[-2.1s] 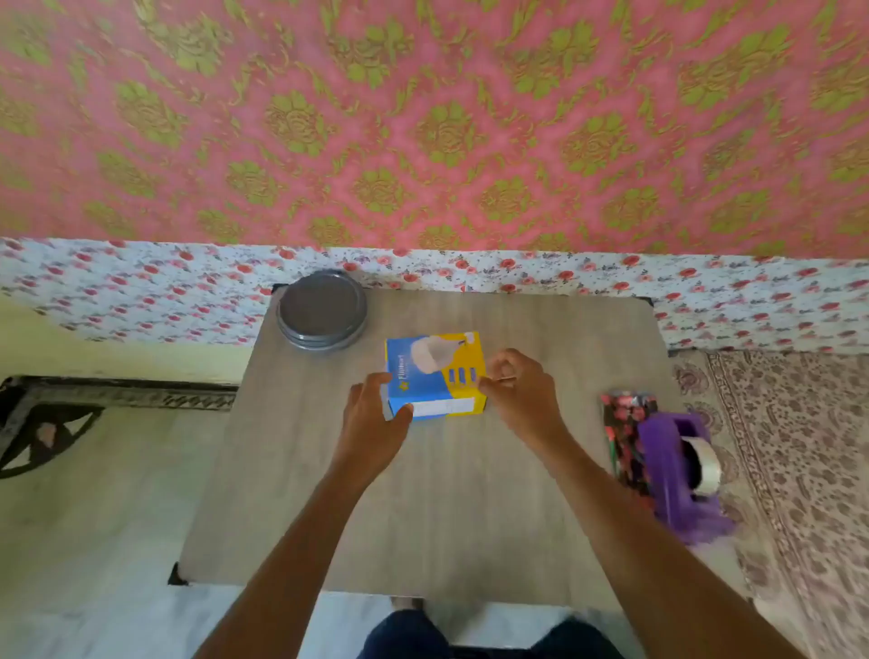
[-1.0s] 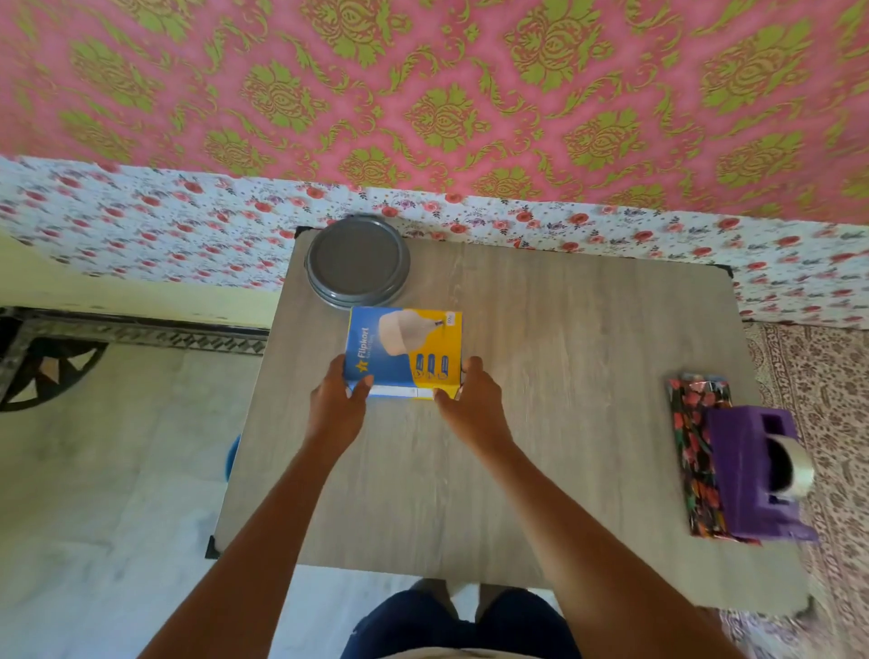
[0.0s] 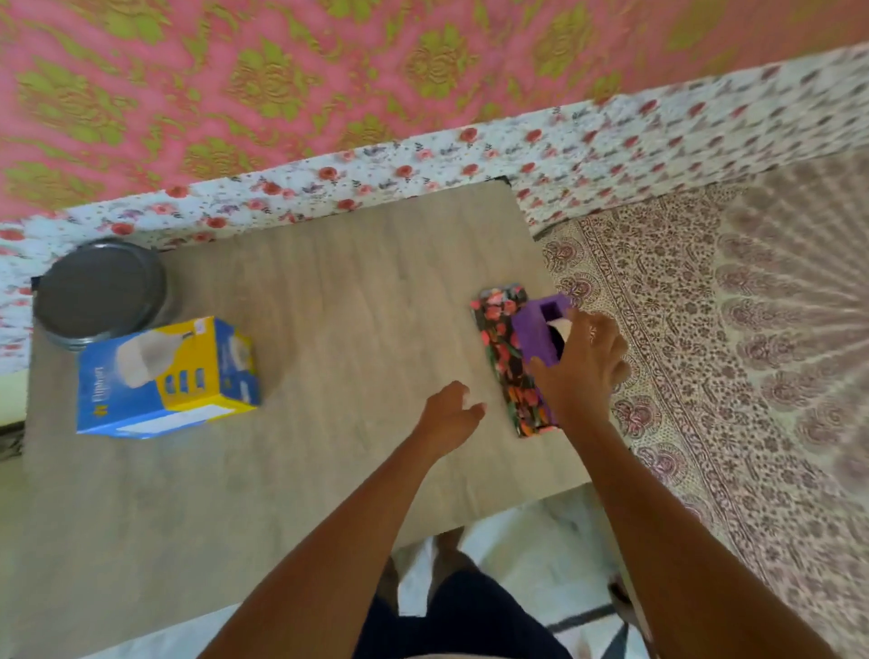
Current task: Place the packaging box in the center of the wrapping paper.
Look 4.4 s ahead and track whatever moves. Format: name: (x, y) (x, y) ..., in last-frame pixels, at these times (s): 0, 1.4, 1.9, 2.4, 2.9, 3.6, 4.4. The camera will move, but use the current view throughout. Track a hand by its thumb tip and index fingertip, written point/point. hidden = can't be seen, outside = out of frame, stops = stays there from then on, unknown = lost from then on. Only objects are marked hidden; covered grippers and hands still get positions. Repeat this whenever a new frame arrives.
tulip-print wrapping paper: (511, 361) (435, 378) (362, 403) (349, 387) (351, 390) (370, 421) (388, 430)
purple tape dispenser: (547, 347) (551, 347) (565, 350) stops
left hand: (483, 402)/(466, 395) (405, 390)/(409, 399) (315, 404)/(331, 392) (311, 382)/(319, 367) (344, 412)/(316, 402) (355, 446)/(355, 441) (384, 491)/(348, 504)
right hand: (537, 364)/(573, 321) (527, 351)/(548, 317) (370, 391)/(373, 362) (357, 384)/(358, 356) (363, 393)/(358, 379) (401, 421)/(391, 415) (423, 393)/(432, 389)

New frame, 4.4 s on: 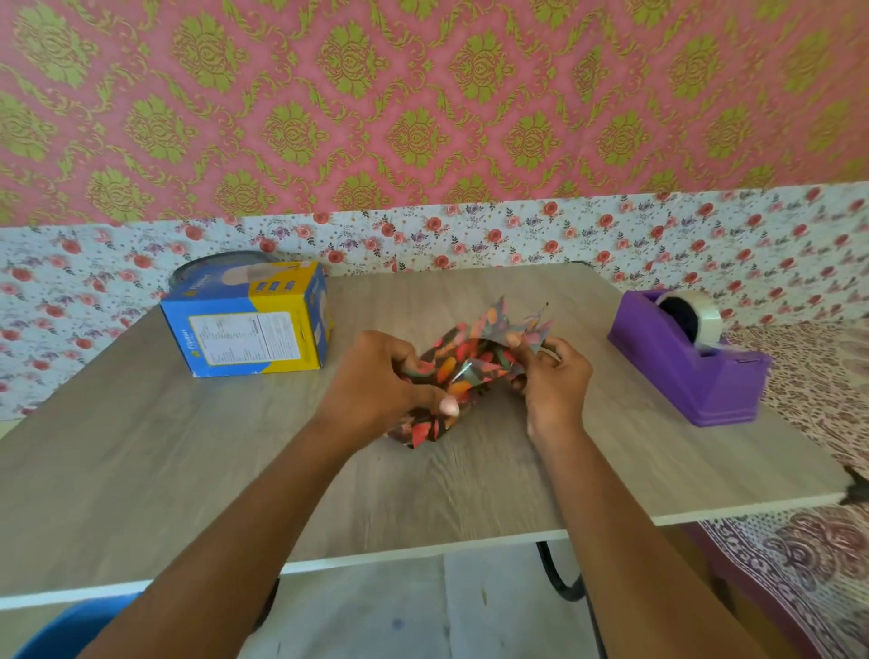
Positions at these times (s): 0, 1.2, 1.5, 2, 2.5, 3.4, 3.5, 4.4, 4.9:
blue and yellow light bulb box: (247, 319) (247, 319) (247, 319) (247, 319) (247, 319) (247, 319) (247, 319) (247, 319) (272, 302)
tulip-print wrapping paper: (466, 370) (476, 337) (488, 348) (405, 354) (443, 382) (471, 393) (470, 393) (444, 376) (444, 376)
left hand: (455, 412)/(407, 400) (523, 409)/(508, 369) (438, 350)/(441, 362) (339, 419)/(291, 342) (365, 378)/(302, 296) (403, 418)/(404, 373) (413, 398)/(413, 358) (323, 317)/(200, 283) (289, 293)/(185, 273)
right hand: (511, 337)/(520, 348) (537, 345)/(553, 384) (560, 355)/(571, 375) (546, 432)/(574, 385) (491, 435)/(504, 398) (470, 430)/(505, 415) (478, 412)/(501, 382) (422, 395)/(444, 354) (421, 394)/(444, 354)

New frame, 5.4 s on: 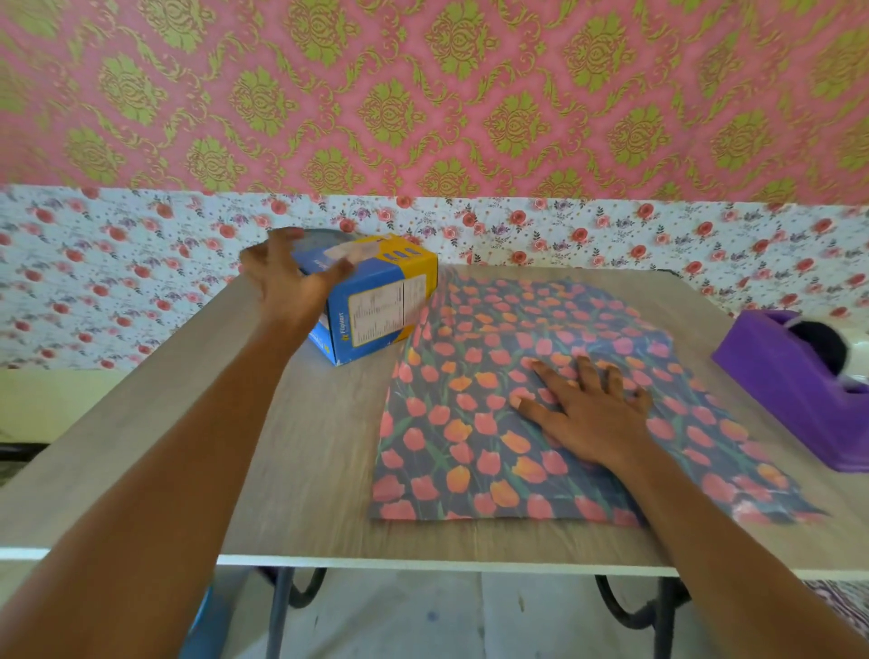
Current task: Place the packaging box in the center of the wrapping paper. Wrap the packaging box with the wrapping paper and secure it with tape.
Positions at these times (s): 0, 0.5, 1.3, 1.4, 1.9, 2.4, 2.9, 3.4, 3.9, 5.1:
blue and yellow light bulb box: (367, 296) (345, 267) (481, 333) stops
tulip-print wrapping paper: (532, 380) (532, 380) (532, 380) (532, 380) (532, 380) (472, 417) (468, 427) (480, 412) (475, 412) (485, 415)
left hand: (355, 255)/(310, 245) (354, 288)/(291, 229) (458, 357)/(423, 265) (453, 363)/(421, 268) (453, 364)/(440, 330) (381, 303)/(364, 294) (377, 293)/(364, 294) (370, 267)/(358, 252) (354, 260)/(337, 247) (396, 270)/(444, 232)
right hand: (516, 399)/(535, 358) (517, 399)/(533, 358) (510, 385)/(555, 331) (511, 397)/(547, 338) (529, 398)/(541, 378) (568, 313)/(588, 321) (564, 296)/(578, 294) (584, 266)/(591, 240) (607, 280)/(615, 274) (630, 305)/(643, 302)

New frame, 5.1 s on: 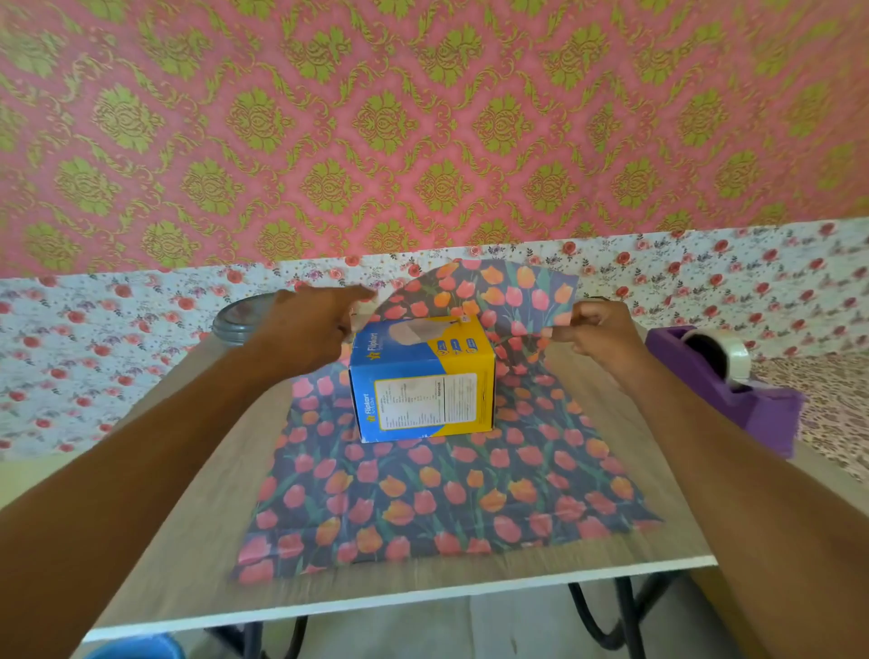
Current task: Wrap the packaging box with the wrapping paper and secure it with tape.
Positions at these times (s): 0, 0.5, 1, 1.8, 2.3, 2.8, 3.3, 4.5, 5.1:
left hand: (333, 328)/(373, 291) (384, 379)/(373, 343) (387, 377)/(372, 360) (392, 368)/(395, 345) (367, 400)/(385, 360) (377, 393)/(391, 354) (356, 380)/(382, 347) (373, 374)/(366, 354) (368, 388)/(357, 376)
right hand: (545, 336)/(557, 332) (562, 349)/(590, 345) (558, 346)/(581, 281) (457, 399)/(480, 349) (459, 423)/(474, 385) (482, 382)/(483, 375) (472, 384)/(509, 334) (448, 417)/(458, 361) (443, 403)/(462, 347)

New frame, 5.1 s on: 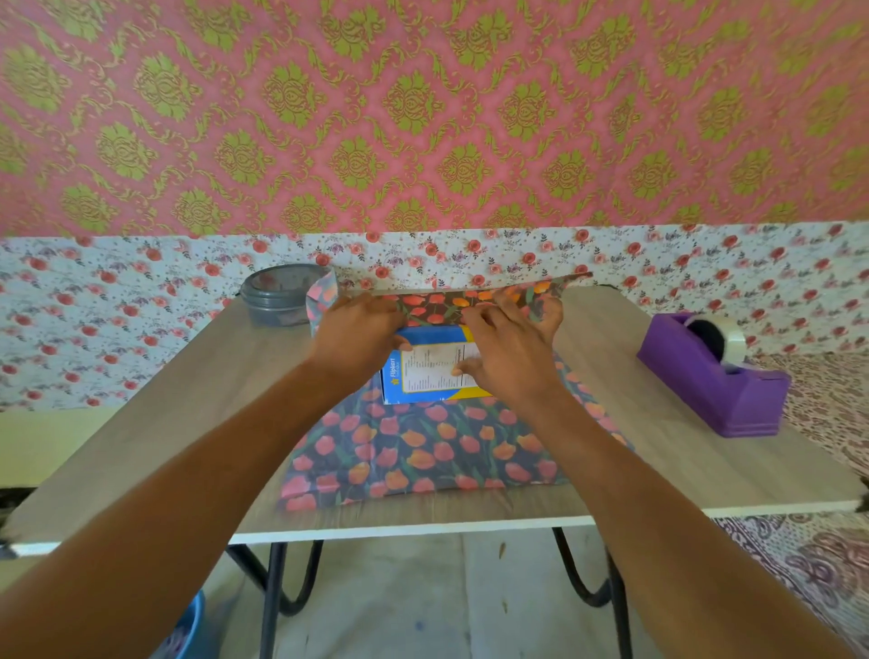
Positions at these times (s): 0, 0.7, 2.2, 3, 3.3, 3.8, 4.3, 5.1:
left hand: (393, 352)/(384, 340) (281, 327)/(293, 313) (417, 331)/(427, 329) (415, 333)/(425, 330) (419, 333)/(429, 328) (415, 333)/(429, 327) (414, 334)/(429, 333) (405, 336)/(428, 322)
right hand: (460, 371)/(481, 320) (465, 376)/(469, 326) (588, 329)/(576, 320) (589, 315)/(591, 270) (555, 316)/(546, 306) (562, 290)/(567, 311) (552, 302)/(548, 267) (484, 331)/(473, 336)

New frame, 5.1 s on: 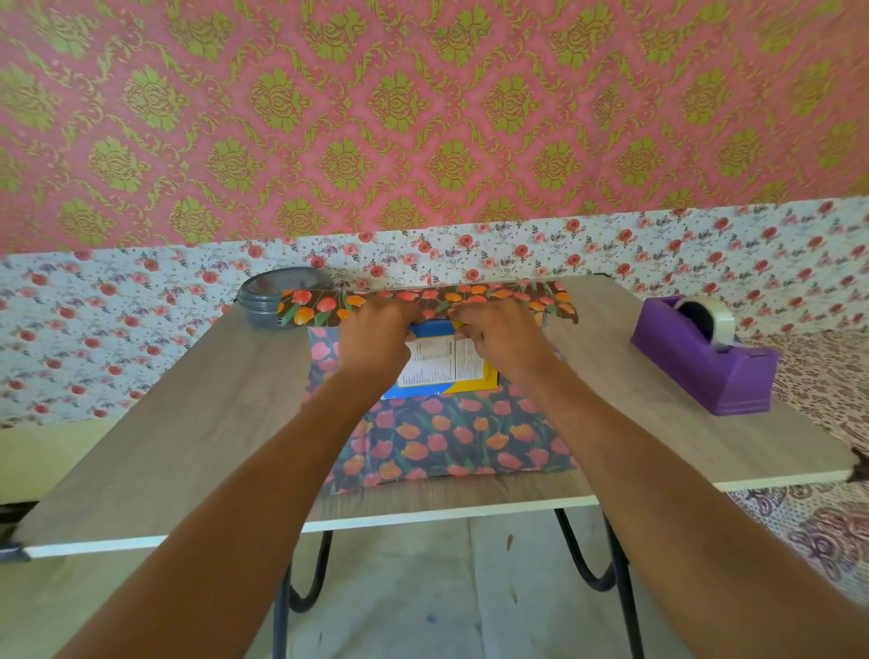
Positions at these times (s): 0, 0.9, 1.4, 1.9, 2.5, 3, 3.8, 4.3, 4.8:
tulip-print wrapping paper: (441, 408) (460, 410) stops
purple tape dispenser: (703, 353) (703, 350) (655, 357) (636, 358) stops
strip of clear tape: hidden hidden hidden hidden hidden hidden (659, 360) (660, 380) (547, 332)
left hand: (397, 331)/(419, 316) (398, 334)/(413, 321) (401, 333)/(411, 319) (401, 333)/(413, 319) (400, 334)/(416, 318) (404, 332)/(416, 316) (402, 332)/(417, 312) (398, 334)/(411, 320) (422, 321)/(416, 324)
right hand: (475, 322)/(465, 328) (685, 379)/(746, 339) (643, 384)/(694, 341) (630, 341)/(662, 350) (620, 348)/(637, 349) (617, 341)/(656, 345) (659, 360)/(663, 369) (656, 380)/(654, 379) (545, 334)/(582, 296)

